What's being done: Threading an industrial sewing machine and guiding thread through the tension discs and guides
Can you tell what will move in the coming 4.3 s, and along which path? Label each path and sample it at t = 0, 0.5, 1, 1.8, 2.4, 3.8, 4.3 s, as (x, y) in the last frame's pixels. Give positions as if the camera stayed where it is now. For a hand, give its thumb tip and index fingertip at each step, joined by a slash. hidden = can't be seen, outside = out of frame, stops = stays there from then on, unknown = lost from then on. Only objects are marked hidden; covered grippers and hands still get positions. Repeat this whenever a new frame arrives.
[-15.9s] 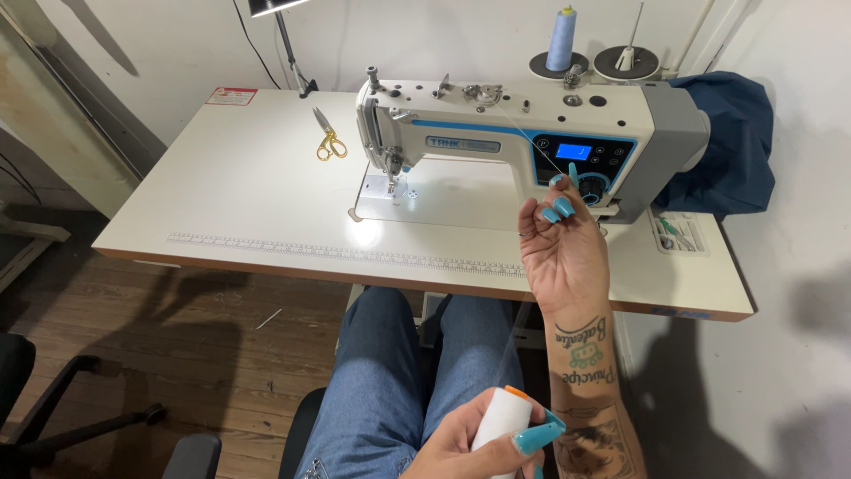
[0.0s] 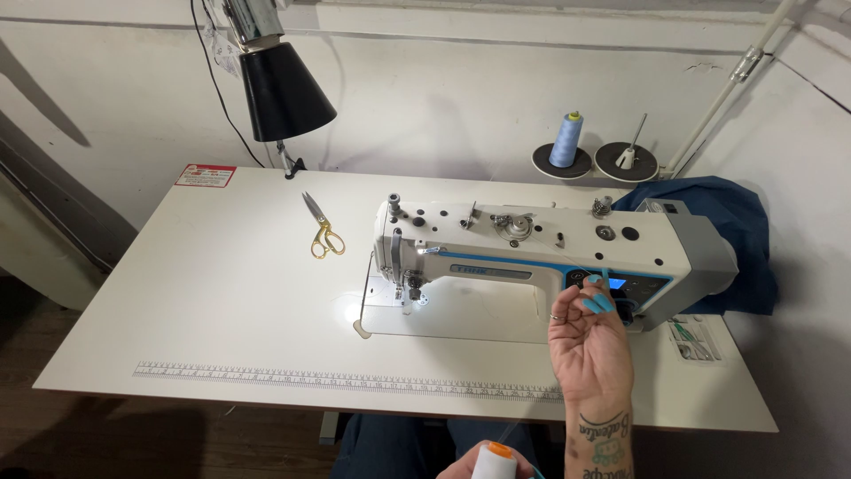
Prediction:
white thread cone with orange core: hidden hidden (492, 476) (424, 474) (411, 420) (447, 382) (449, 406)
right hand: (590, 287)/(595, 285) (590, 287)/(597, 287) (579, 291)/(584, 289) (542, 281)/(535, 287) (542, 273)/(533, 273) (584, 256)/(589, 262) (520, 188)/(540, 221)

